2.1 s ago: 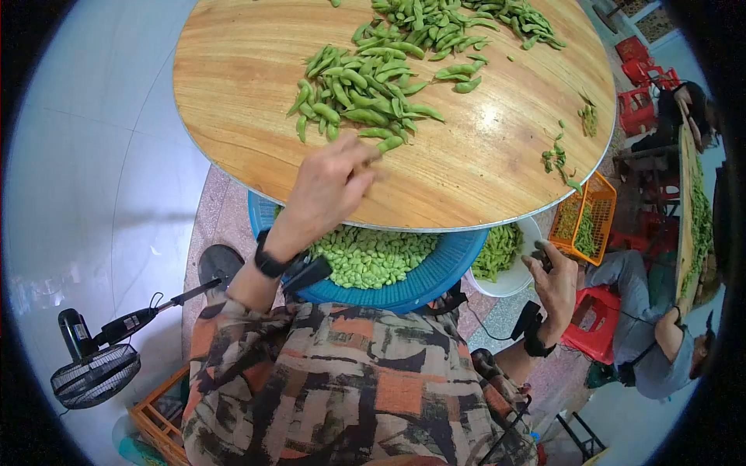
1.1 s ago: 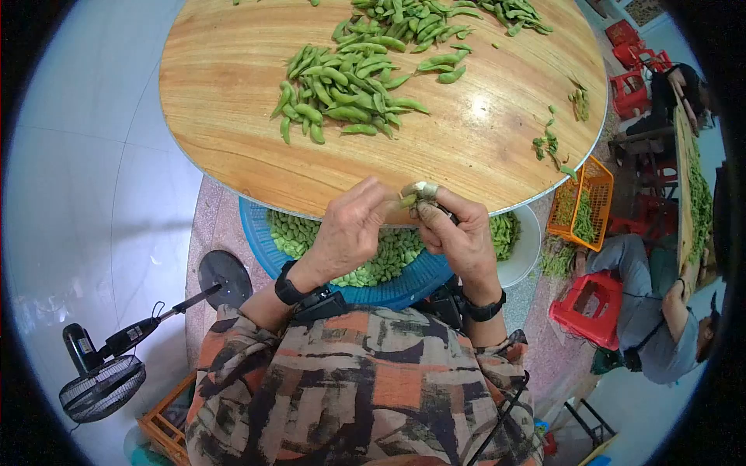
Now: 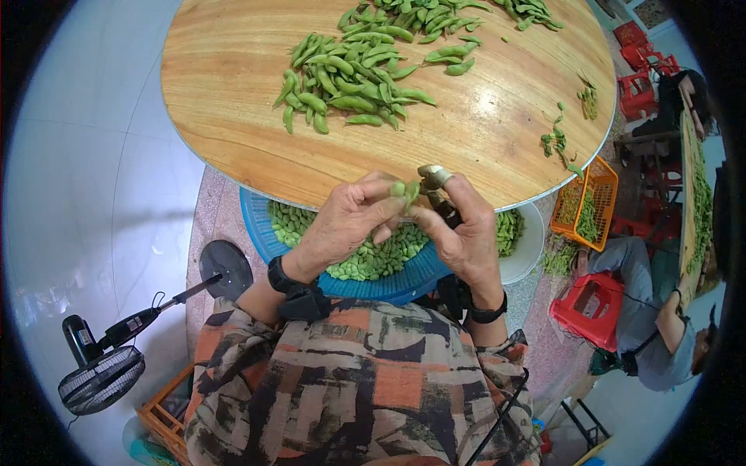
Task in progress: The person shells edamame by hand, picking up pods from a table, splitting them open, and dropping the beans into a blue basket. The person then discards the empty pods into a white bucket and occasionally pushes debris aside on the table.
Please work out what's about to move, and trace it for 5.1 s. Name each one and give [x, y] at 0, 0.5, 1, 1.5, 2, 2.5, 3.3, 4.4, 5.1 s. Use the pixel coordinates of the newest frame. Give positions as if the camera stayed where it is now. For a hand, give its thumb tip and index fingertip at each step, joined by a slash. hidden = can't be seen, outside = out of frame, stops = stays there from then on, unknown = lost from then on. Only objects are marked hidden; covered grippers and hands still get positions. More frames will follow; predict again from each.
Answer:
green edamame pod: [404, 191] [404, 203] [402, 216] hidden hidden hidden hidden hidden hidden
green edamame pod: [364, 119] [364, 119] [364, 119] [364, 119] [395, 159] [398, 206] [402, 209] [404, 208] hidden
left hand: [403, 198]/[413, 200] [403, 217]/[402, 206] [389, 229]/[408, 208] [367, 230]/[387, 210] [381, 163]/[386, 155] [390, 203]/[397, 204] [391, 200]/[401, 218] [387, 204]/[412, 197] [312, 130]/[319, 111]
right hand: [418, 206]/[422, 178] [427, 206]/[428, 175] [418, 223]/[413, 198] [518, 253]/[515, 236] [466, 207]/[457, 182] [417, 204]/[403, 193] [424, 209]/[409, 199] [420, 212]/[419, 195] [552, 241]/[553, 225]

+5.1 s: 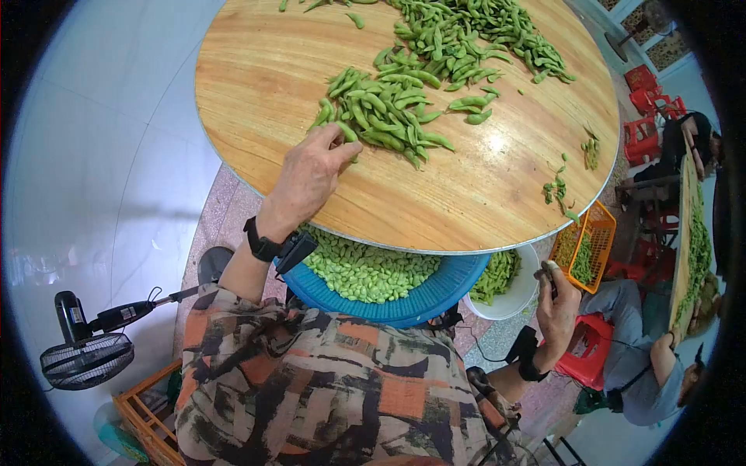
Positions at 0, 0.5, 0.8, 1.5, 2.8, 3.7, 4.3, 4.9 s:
green edamame pod: [351, 154] [411, 192] [427, 212] [419, 227] [532, 271] hidden hidden hidden
pile of edamame pods: [380, 114] [380, 114] [380, 114] [380, 114] [383, 113] [425, 152] stops
left hand: [344, 160]/[353, 144] [404, 194]/[408, 183] [424, 211]/[423, 204] [423, 235]/[420, 216] [349, 95]/[345, 66] [404, 225]/[416, 212] [422, 229]/[427, 224] [433, 243]/[435, 235]
right hand: [545, 279]/[547, 265] [438, 221]/[432, 201] [437, 224]/[427, 212] [431, 239]/[420, 228] [542, 277]/[544, 268] [529, 259]/[530, 242] [445, 236]/[442, 217] [442, 242]/[432, 227]

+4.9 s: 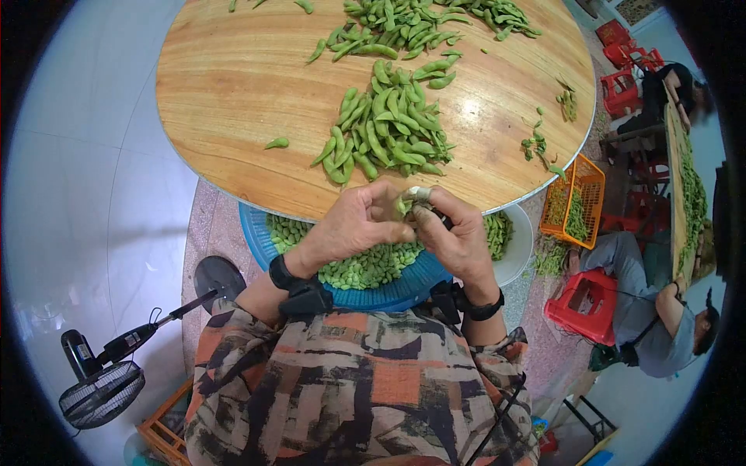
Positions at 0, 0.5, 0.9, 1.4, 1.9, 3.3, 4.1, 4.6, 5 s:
green edamame pod: [403, 206] [395, 207] [384, 209] [507, 235] hidden hidden hidden hidden hidden
green edamame pod: hidden hidden hidden hidden [376, 171] [395, 211] [396, 224] stops
left hand: [409, 215]/[410, 207] [387, 202]/[406, 201] [379, 208]/[401, 193] [365, 229]/[379, 212] [371, 175]/[383, 156] [395, 227]/[397, 216] [393, 222]/[399, 232] [388, 223]/[397, 237] [379, 220]/[402, 222]
right hand: [418, 213]/[405, 199] [408, 212]/[403, 196] [395, 228]/[391, 212] [514, 247]/[510, 233] [472, 216]/[467, 194] [412, 220]/[405, 205] [406, 214]/[401, 194] [404, 206]/[397, 190] [407, 204]/[405, 185]

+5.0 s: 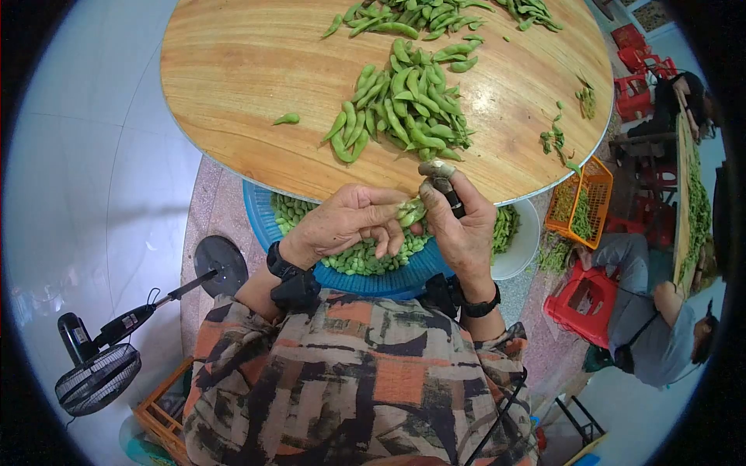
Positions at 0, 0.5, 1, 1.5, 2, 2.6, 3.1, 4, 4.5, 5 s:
green edamame pod: [410, 213] [408, 225] [406, 231] hidden hidden hidden hidden hidden hidden hidden
short edamame pod: [287, 119] [287, 119] [287, 119] [285, 117] [394, 192] [400, 208] [384, 215] hidden hidden hidden
green edamame pod: hidden hidden hidden hidden [341, 149] [341, 149] [341, 149] [341, 158] [391, 187] [399, 193]
left hand: [395, 205]/[417, 208] [402, 229]/[419, 229] [397, 239]/[412, 243] [281, 125]/[280, 113] [385, 196]/[386, 198] [391, 203]/[388, 215] [378, 218]/[386, 205] [335, 155]/[339, 140] [383, 200]/[385, 186] [385, 202]/[385, 193]
right hand: [425, 190]/[423, 169] [420, 208]/[418, 184] [421, 214]/[419, 191] [551, 228]/[554, 214] [406, 206]/[393, 186] [412, 215]/[396, 205] [400, 232]/[395, 215] [541, 232]/[541, 214] [413, 202]/[403, 188] [413, 207]/[402, 189]

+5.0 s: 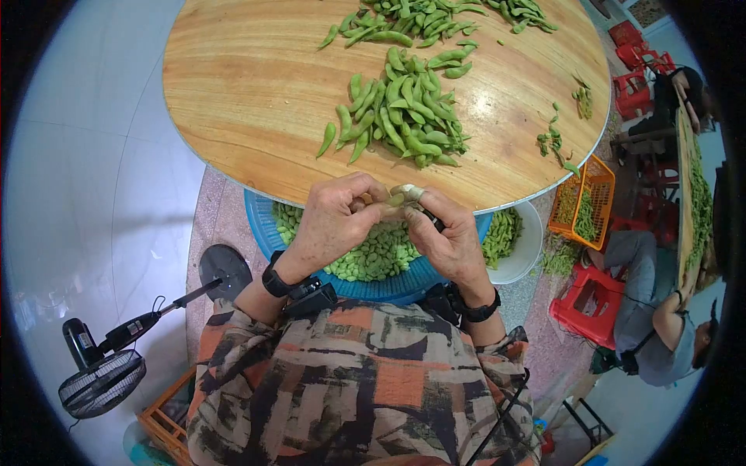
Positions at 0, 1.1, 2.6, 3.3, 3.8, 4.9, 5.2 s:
green edamame pod: [326, 139] [326, 139] [326, 139] [326, 139] [327, 139] [399, 218] [441, 217]
left hand: [382, 209]/[382, 200] [389, 192]/[395, 186] [391, 200]/[410, 189] [365, 233]/[369, 227] [322, 149]/[319, 144] [394, 223]/[391, 225] [355, 254]/[347, 252]
right hand: [410, 213]/[399, 196] [409, 216]/[418, 185] [421, 205]/[423, 175] [546, 242]/[546, 233] [453, 208]/[447, 187] [411, 224]/[400, 202] [437, 225]/[434, 198]

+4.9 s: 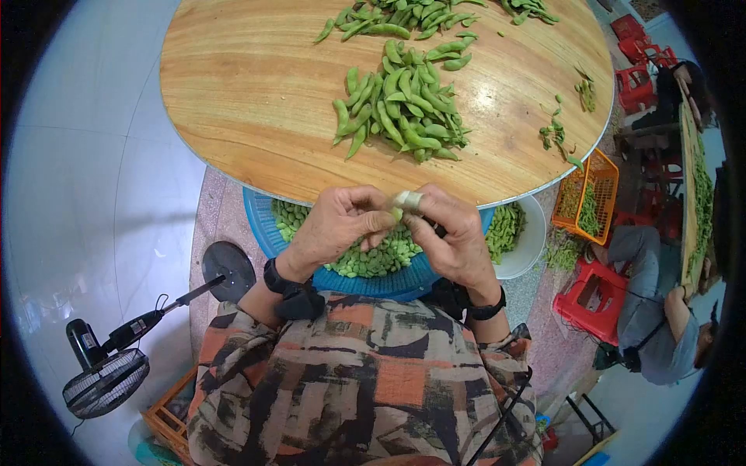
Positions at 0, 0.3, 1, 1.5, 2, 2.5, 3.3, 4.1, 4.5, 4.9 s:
green edamame pod: [396, 214] [440, 213] [484, 201] hidden hidden hidden hidden hidden hidden hidden
green edamame pod: [342, 116] [342, 116] [342, 116] [329, 112] [406, 183] [408, 210] [407, 215] [397, 191] [399, 194] [406, 194]
left hand: [393, 219]/[390, 221] [354, 251]/[346, 248] [348, 151]/[343, 141] [329, 123]/[320, 120] [389, 192]/[388, 185] [390, 202]/[394, 196] [414, 222]/[409, 214] [386, 194]/[413, 185] [392, 200]/[418, 184] [405, 197]/[419, 182]
right hand: [410, 220]/[398, 197] [437, 221]/[433, 192] [476, 211]/[483, 188] [550, 207]/[559, 195] [416, 204]/[404, 186] [423, 210]/[412, 218] [416, 232]/[409, 227] [406, 215]/[409, 200] [411, 218]/[410, 195] [420, 213]/[421, 192]

